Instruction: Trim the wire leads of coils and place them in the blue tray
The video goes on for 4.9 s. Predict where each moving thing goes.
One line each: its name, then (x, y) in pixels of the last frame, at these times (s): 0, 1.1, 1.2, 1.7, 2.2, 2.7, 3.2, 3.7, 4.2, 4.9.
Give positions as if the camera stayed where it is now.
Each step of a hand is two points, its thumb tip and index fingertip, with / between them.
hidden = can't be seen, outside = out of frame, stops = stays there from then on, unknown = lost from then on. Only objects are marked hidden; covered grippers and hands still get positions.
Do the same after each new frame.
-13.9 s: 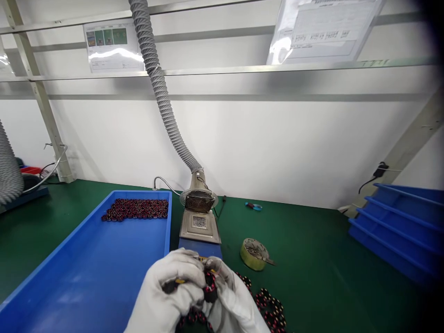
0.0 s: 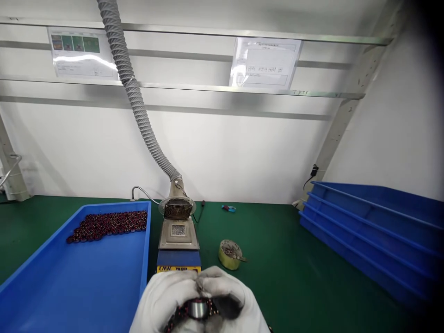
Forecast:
red wire-wound ring coil: (198, 308) (185, 287) (179, 284) (191, 290) (190, 291) (194, 288) (193, 283) (194, 288) (183, 294) (185, 297)
left hand: (199, 315)/(203, 289) (178, 303)/(180, 283) (173, 301)/(173, 278) (175, 299)/(186, 286) (189, 300)/(184, 284) (189, 306)/(190, 279) (179, 295)/(179, 269) (164, 288)/(167, 288) (165, 286)/(172, 291) (152, 279)/(151, 279)

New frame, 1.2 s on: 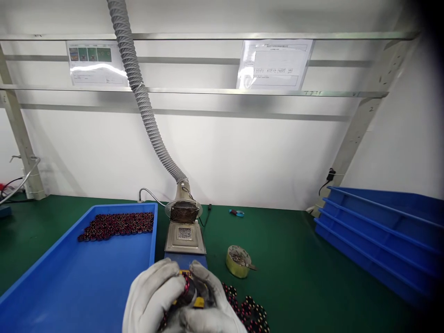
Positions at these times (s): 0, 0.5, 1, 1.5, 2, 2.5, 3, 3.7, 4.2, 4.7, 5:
red wire-wound ring coil: (185, 288) (197, 294) (196, 295) (200, 293) (199, 288) (200, 292) (189, 298) (191, 301) (189, 310) stops
left hand: (179, 304)/(179, 281) (181, 303)/(192, 290) (195, 304)/(190, 288) (194, 311)/(196, 283) (185, 299)/(185, 273) (170, 290)/(172, 290) (171, 289)/(178, 294) (158, 280)/(157, 280) (186, 300)/(192, 301) (187, 307)/(190, 311) (173, 302)/(175, 280)

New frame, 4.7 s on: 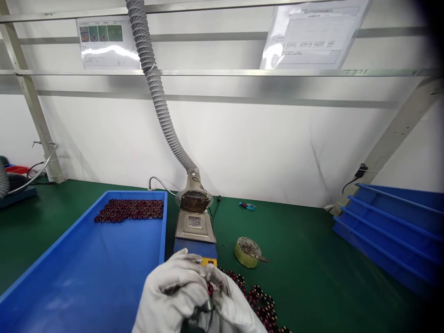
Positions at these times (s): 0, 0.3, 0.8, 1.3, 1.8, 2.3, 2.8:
red wire-wound ring coil: (207, 295) (206, 293) (201, 283) (195, 288) (197, 284) stops
left hand: (203, 292)/(206, 297) (188, 286)/(190, 265) (168, 273)/(165, 272) (181, 260)/(183, 258) (176, 268)/(169, 255) (183, 257)/(180, 243) (180, 248)/(174, 240)
right hand: (209, 270)/(204, 272) (215, 282)/(207, 274) (204, 280)/(206, 277) (204, 294)/(202, 280) (206, 294)/(200, 293) (205, 293)/(202, 289) (204, 293)/(198, 291)

